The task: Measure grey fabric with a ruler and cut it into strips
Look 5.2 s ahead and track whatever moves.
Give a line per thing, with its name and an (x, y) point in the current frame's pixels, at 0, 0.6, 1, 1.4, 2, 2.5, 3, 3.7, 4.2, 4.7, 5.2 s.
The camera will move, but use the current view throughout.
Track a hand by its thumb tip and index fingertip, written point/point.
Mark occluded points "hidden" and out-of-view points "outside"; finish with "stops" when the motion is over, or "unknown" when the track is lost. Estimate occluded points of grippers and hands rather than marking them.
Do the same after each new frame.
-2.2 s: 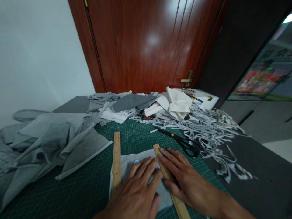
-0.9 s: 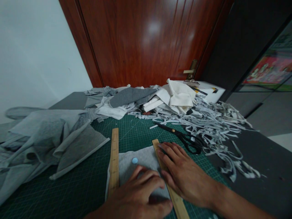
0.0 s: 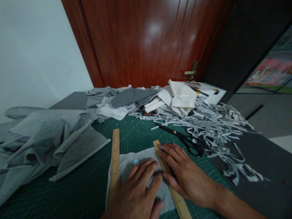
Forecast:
wooden ruler: (172, 185) (170, 180) (170, 179) (170, 178) (170, 180) (170, 180) (170, 179) (171, 181) (172, 183) (171, 181) (171, 180)
blue tailor's chalk: (136, 162) (136, 162) (136, 162) (136, 162) (136, 162) (136, 162) (136, 162) (137, 164) (137, 162) (139, 158) (141, 155)
left hand: (152, 198)/(164, 178) (156, 195)/(170, 189) (164, 201)/(168, 194) (169, 203)/(173, 195) (167, 216)/(178, 212) (166, 211)/(180, 207) (167, 210)/(177, 203) (136, 168)/(141, 173) (137, 164)/(141, 169) (138, 162)/(140, 170) (138, 155)/(144, 159)
right hand: (165, 173)/(157, 153) (162, 175)/(156, 152) (162, 176)/(156, 153) (165, 173)/(159, 155) (163, 175)/(153, 145) stops

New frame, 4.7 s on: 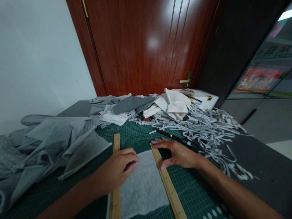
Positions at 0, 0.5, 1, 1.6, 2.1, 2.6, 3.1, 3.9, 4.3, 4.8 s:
blue tailor's chalk: (138, 159) (140, 156) (151, 150) (151, 149) (152, 149) (152, 149) (152, 150) (151, 150) stops
left hand: (136, 162)/(138, 169) (137, 156)/(142, 160) (150, 148)/(153, 152) (152, 146)/(150, 152) (152, 147)/(150, 153) (152, 148)/(150, 154) (152, 148)/(150, 154) (152, 147)/(151, 154) (152, 148)/(150, 154) (150, 146)/(151, 151)

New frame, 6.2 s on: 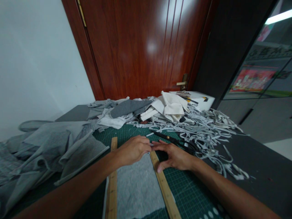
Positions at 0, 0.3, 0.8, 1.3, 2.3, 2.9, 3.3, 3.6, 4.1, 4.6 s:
wooden ruler: (162, 181) (163, 181) (163, 182) (164, 183) (165, 183) (165, 183) (166, 184) stops
blue tailor's chalk: (148, 152) (149, 152) (149, 152) (149, 153) (148, 155) (148, 152) hidden hidden hidden (148, 176)
left hand: (149, 150)/(146, 156) (149, 149)/(148, 155) (150, 150)/(148, 156) (153, 153)/(151, 159) (149, 153)/(146, 161) (148, 148)/(148, 155) (150, 153)/(151, 157) (156, 164)/(153, 164) (163, 177)/(161, 179) (146, 174)/(149, 180)

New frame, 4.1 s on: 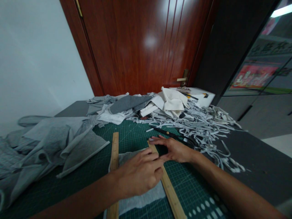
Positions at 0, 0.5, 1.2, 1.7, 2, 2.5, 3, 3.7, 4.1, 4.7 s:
wooden ruler: (166, 178) (165, 178) (165, 178) (165, 178) (165, 179) (162, 171) (164, 178) stops
blue tailor's chalk: hidden (147, 169) (154, 159) hidden hidden hidden (151, 174) (147, 170) (149, 150) hidden
left hand: (162, 170)/(160, 172) (145, 167)/(149, 173) (156, 156)/(154, 164) (161, 162)/(154, 165) (165, 170)/(160, 172) (176, 207)/(169, 206) (148, 171)/(155, 179) (145, 168)/(149, 174) (149, 146)/(149, 154) (150, 144)/(153, 149)
right hand: (156, 167)/(147, 143) (158, 172)/(146, 143) (159, 174)/(146, 144) (159, 174)/(146, 145) (158, 171)/(146, 143) (158, 172)/(147, 143) stops

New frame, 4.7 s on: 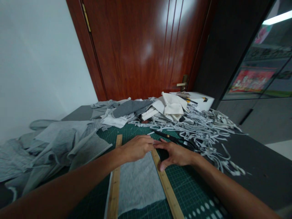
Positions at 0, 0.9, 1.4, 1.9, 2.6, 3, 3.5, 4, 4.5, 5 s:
wooden ruler: (165, 180) (170, 189) (167, 185) (166, 182) (164, 178) (162, 177) (164, 177) (164, 179) stops
blue tailor's chalk: hidden hidden hidden (160, 183) (149, 177) (146, 168) (152, 156) (152, 157) (152, 153) (151, 148)
left hand: (151, 147)/(154, 152) (168, 192)/(161, 193) (164, 181)/(164, 188) (161, 180)/(163, 189) (146, 176)/(151, 181) (144, 168)/(147, 171) (152, 153)/(153, 158) (153, 156)/(151, 163) (152, 149)/(151, 156) (152, 145)/(152, 152)

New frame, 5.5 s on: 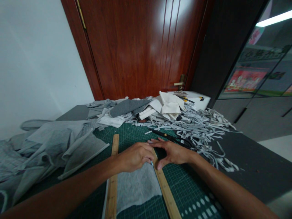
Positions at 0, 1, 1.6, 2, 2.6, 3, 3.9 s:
blue tailor's chalk: (151, 163) (150, 157) (155, 171) (154, 168) (155, 194) (157, 187) (105, 145)
square grey fabric piece: (136, 178) (136, 178) (135, 186) (136, 183) (137, 161) (136, 158) (136, 179)
left hand: (152, 158)/(154, 169) (151, 153)/(149, 162) (153, 167)/(157, 178) (154, 163)/(155, 173) (154, 193)/(154, 197) (157, 182)/(157, 189) (102, 145)/(107, 144)

